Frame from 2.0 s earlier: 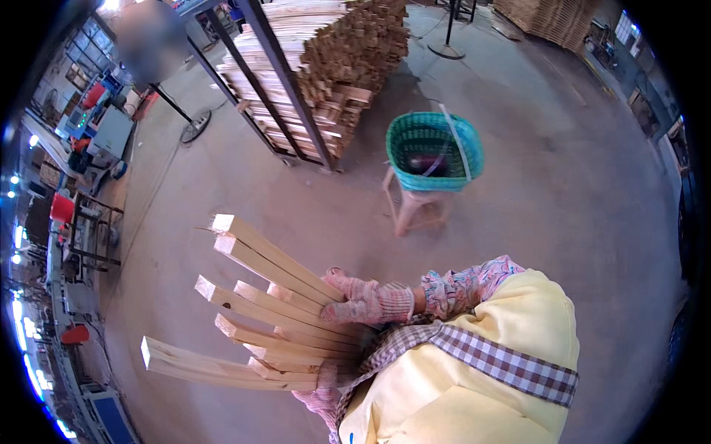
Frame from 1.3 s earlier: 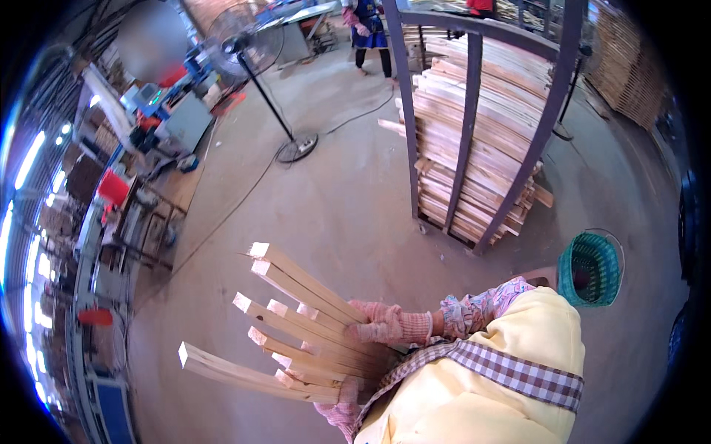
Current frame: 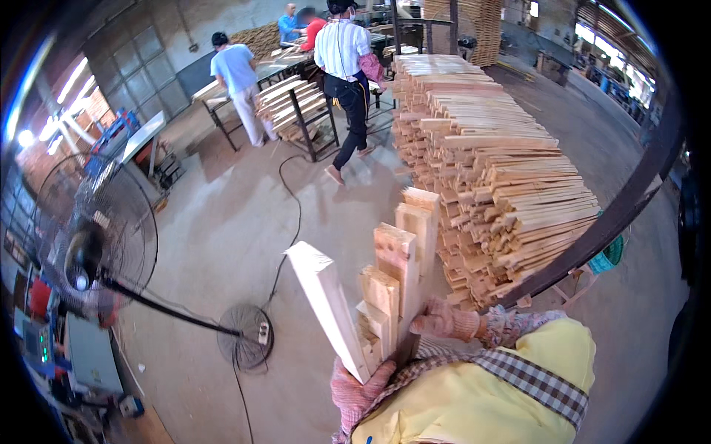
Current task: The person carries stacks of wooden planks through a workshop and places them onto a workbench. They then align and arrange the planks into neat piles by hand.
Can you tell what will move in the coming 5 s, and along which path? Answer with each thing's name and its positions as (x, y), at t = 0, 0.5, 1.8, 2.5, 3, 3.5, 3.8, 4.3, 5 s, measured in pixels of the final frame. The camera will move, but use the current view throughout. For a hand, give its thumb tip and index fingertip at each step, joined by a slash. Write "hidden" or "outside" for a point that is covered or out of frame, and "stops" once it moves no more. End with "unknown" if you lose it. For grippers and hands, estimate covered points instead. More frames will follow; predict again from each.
small bundle of wooden planks: (391, 289) (335, 191) (199, 148) (173, 141) (161, 134) (150, 128) (138, 133) (127, 141) (128, 155)
long pale wooden plank: (331, 311) (299, 191) (171, 151) (153, 144) (146, 139) (146, 129) (132, 132) (120, 142) (120, 157)
left hand: (389, 364)/(364, 347) (311, 229)/(303, 226) (194, 158)/(185, 157) (170, 144)/(165, 147) (151, 142)/(150, 144) (142, 140)/(136, 139) (132, 138)/(126, 138) (118, 139)/(119, 140) (121, 160)/(120, 164)
right hand: (411, 328)/(394, 310) (331, 219)/(331, 212) (201, 140)/(202, 141) (175, 137)/(177, 138) (157, 139)/(160, 140) (152, 137)/(154, 139) (141, 135)/(142, 136) (129, 137)/(128, 136) (128, 149)/(133, 148)

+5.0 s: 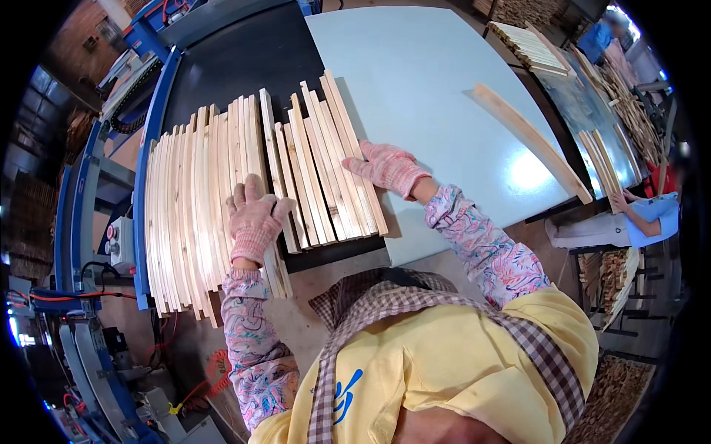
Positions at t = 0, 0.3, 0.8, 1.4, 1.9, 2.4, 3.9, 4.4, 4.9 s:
small bundle of wooden planks: (324, 172) (324, 173) (307, 168) (301, 162) (301, 162) (301, 162) hidden hidden hidden
long pale wooden plank: (276, 172) (265, 174) (267, 188) (343, 155) (327, 160) (327, 160) hidden hidden hidden
single tan wooden plank: (535, 140) (535, 140) (535, 140) (535, 140) (494, 148) (344, 157) hidden hidden hidden
left hand: (290, 205)/(274, 204) (260, 200)/(256, 202) (262, 226)/(267, 222) (363, 226)/(352, 202) (323, 252)/(321, 231) (368, 300)/(371, 276) (569, 381)/(567, 377) (599, 392)/(594, 395) (620, 389)/(618, 388)
right hand: (347, 162)/(360, 152) (351, 158)/(361, 157) (334, 154)/(344, 149) (353, 172)/(342, 162) (491, 147)/(491, 144) (339, 159)/(349, 149) (490, 366)/(482, 365) (501, 401)/(498, 403) (556, 404)/(550, 407)

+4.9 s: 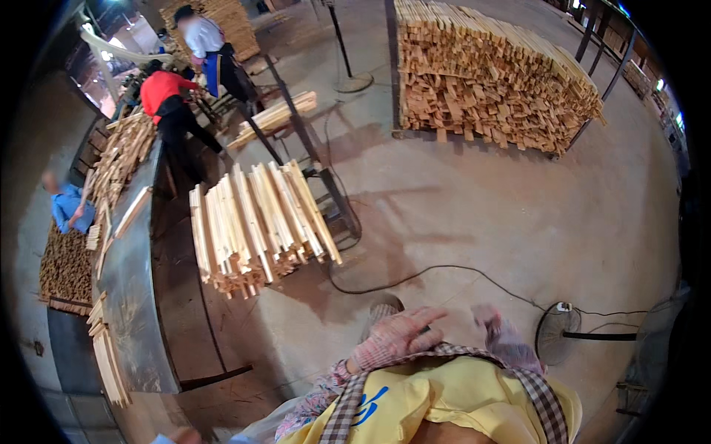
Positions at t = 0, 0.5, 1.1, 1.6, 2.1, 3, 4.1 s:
left hand: (437, 339)/(442, 310) (442, 140)/(443, 131) (384, 66)/(384, 59) (339, 27)/(339, 28) (325, 15)/(325, 15) (277, 26)/(273, 28) (217, 71)/(218, 75)
right hand: (471, 310)/(475, 318) (442, 213)/(442, 213) (428, 141)/(429, 143) (369, 93)/(372, 96) (370, 73)/(369, 75) (297, 54)/(300, 57) (243, 59)/(246, 64)

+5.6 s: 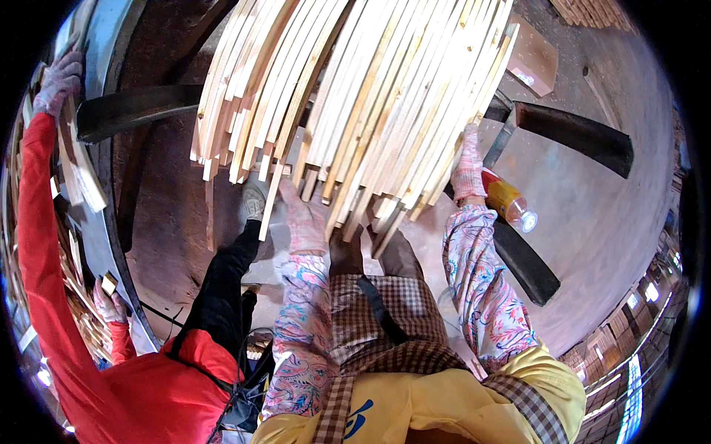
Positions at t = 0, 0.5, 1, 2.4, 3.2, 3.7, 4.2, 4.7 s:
large bundle of wooden planks: (400, 100) (419, 78) (425, 72) (425, 56) (464, 44) (531, 108) (551, 124) (573, 130)
left hand: (287, 187)/(296, 173) (330, 154)/(299, 127) (338, 62)/(333, 68) (316, 58)/(318, 55) (383, 14)/(393, 12) (517, 72)/(519, 70) (545, 83)/(539, 86) (565, 118)/(552, 122)
right hand: (471, 129)/(456, 124) (487, 135)/(462, 129) (466, 133)/(472, 125) (472, 97)/(441, 77) (493, 107)/(480, 89) (527, 153)/(525, 140) (518, 174)/(517, 159) (532, 179)/(519, 172)

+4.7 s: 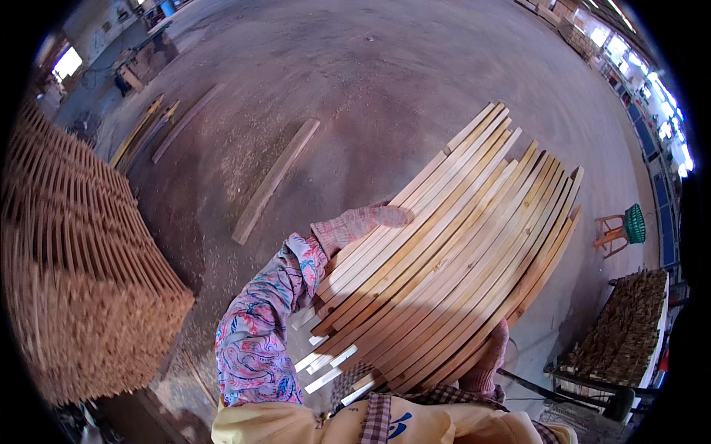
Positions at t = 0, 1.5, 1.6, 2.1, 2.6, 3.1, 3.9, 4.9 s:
large bundle of wooden planks: (444, 266) (410, 217) (410, 206) (402, 191) (399, 205) (405, 212) (370, 237) (320, 318)
left hand: (411, 218)/(414, 218) (341, 205)/(338, 204) (344, 192)/(340, 193) (331, 183)/(338, 173) (341, 195)/(346, 185) (329, 210)/(336, 199) (305, 255)/(311, 248) (290, 356)/(290, 339)
right hand: (507, 323)/(489, 308) (467, 264)/(454, 260) (465, 257)/(454, 253) (459, 234)/(444, 227) (457, 232)/(441, 224) (451, 245)/(440, 239) (436, 248)/(418, 243) (346, 276)/(338, 277)

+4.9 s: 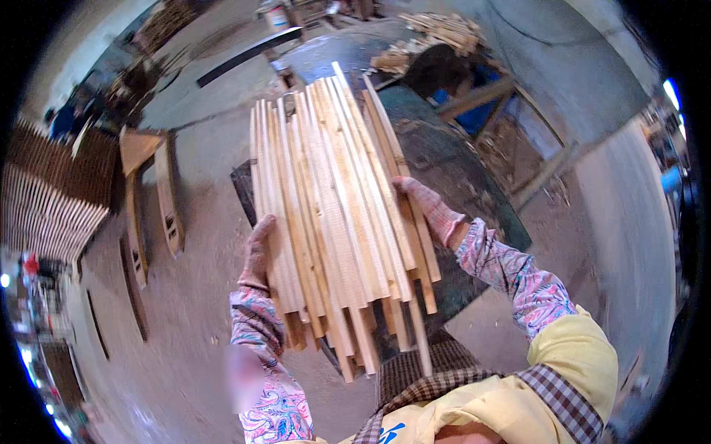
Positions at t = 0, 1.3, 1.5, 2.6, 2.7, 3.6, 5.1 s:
large bundle of wooden planks: (333, 211) (331, 224) (318, 234) (313, 229) (309, 229) (300, 236) (288, 233)
left hand: (267, 219)/(281, 218) (284, 230)/(263, 242) (278, 246)/(260, 261) (277, 247)/(250, 253) (273, 250)/(245, 256) (246, 265)/(233, 261) (259, 259)/(247, 238)
right hand: (400, 179)/(386, 191) (399, 211)/(391, 197) (392, 220)/(380, 211) (384, 188)/(381, 188) (377, 187)/(374, 187) (349, 204)/(356, 208) (339, 204)/(358, 208)

